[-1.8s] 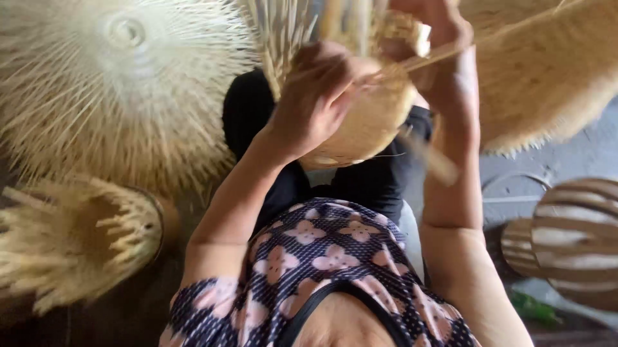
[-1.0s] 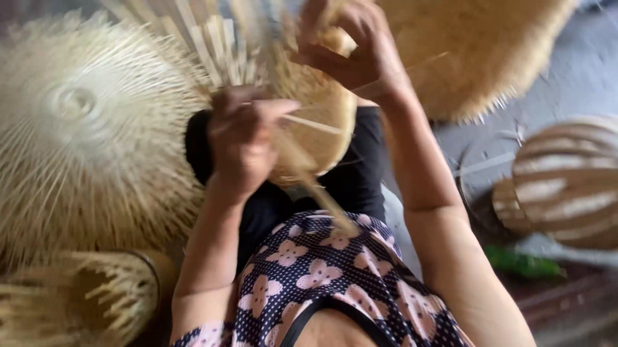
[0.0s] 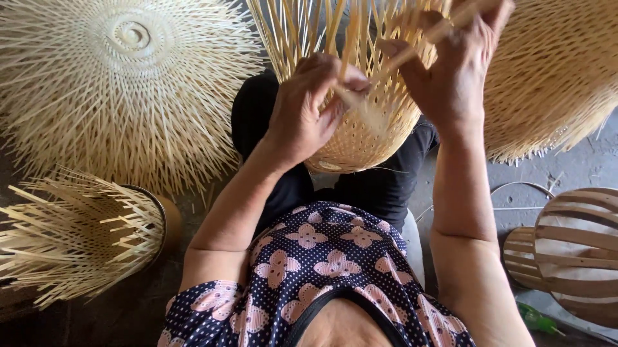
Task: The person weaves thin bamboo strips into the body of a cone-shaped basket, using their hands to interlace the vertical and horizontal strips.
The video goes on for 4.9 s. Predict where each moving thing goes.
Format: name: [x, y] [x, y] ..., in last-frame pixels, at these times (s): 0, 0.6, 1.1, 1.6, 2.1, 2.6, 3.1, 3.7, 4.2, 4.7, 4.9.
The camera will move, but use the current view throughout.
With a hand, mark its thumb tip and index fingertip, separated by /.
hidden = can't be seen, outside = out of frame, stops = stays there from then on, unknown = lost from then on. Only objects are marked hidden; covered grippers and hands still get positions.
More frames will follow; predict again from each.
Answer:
partly woven cone-shaped bamboo basket: [357, 96] [359, 97] [361, 93] [359, 97] [359, 88] [363, 98] [430, 75] [363, 94] [362, 88] [369, 88] [370, 88]
left hand: [365, 94]/[358, 86] [367, 92]/[356, 90] [363, 91]/[359, 88] [363, 93]/[351, 79] [318, 42]/[300, 19] [355, 56]/[352, 58] [435, 45]/[434, 33] [357, 77]/[345, 59] [361, 80]/[361, 24] [363, 79]/[345, 27] [365, 76]/[352, 41]
right hand: [389, 47]/[406, 26] [379, 80]/[396, 61] [371, 55]/[394, 30] [376, 76]/[388, 53] [411, 39]/[421, 36] [521, 27]/[548, 2] [489, 27]/[533, 7] [431, 25]/[438, 43] [429, 23]/[447, 52] [417, 26]/[432, 28] [416, 24]/[428, 17]

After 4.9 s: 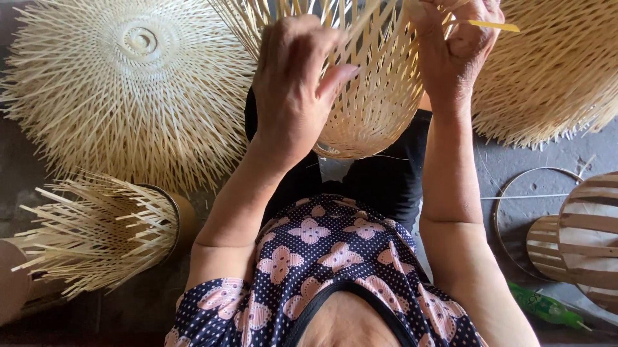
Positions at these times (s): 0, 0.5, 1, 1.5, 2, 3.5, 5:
partly woven cone-shaped bamboo basket: [365, 77] [362, 82] [360, 82] [359, 83] [358, 83] [352, 81] [355, 88]
left hand: [359, 65]/[338, 29] [360, 83]/[348, 49] [369, 101]/[358, 82] [364, 98]/[351, 88] [369, 97]/[354, 86] [363, 93]/[343, 89] [364, 79]/[352, 77]
right hand: [411, 5]/outside [405, 20]/[422, 11] [393, 42]/[416, 4] [380, 69]/[397, 30] [378, 78]/[385, 53] [357, 75]/[374, 43] [394, 75]/[402, 59]

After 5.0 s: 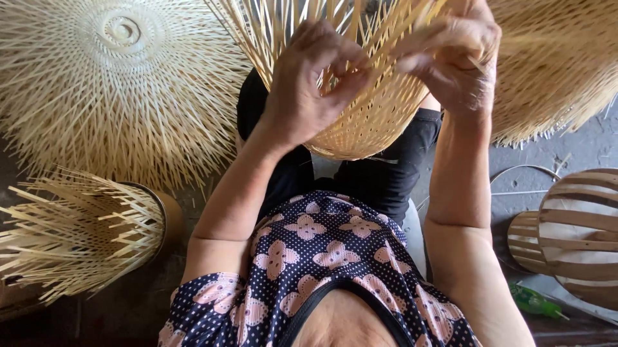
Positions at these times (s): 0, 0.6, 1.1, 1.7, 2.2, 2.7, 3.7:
left hand: [370, 76]/[358, 73] [368, 77]/[371, 79] [372, 83]/[369, 77] [371, 72]/[362, 64] [362, 81]/[361, 76] [371, 76]/[361, 65] [366, 68]/[361, 61]
right hand: [398, 72]/[406, 57] [423, 10]/[431, 17] [390, 26]/outside [391, 71]/[413, 45] [383, 45]/[406, 8] [385, 72]/[398, 48] [401, 5]/outside

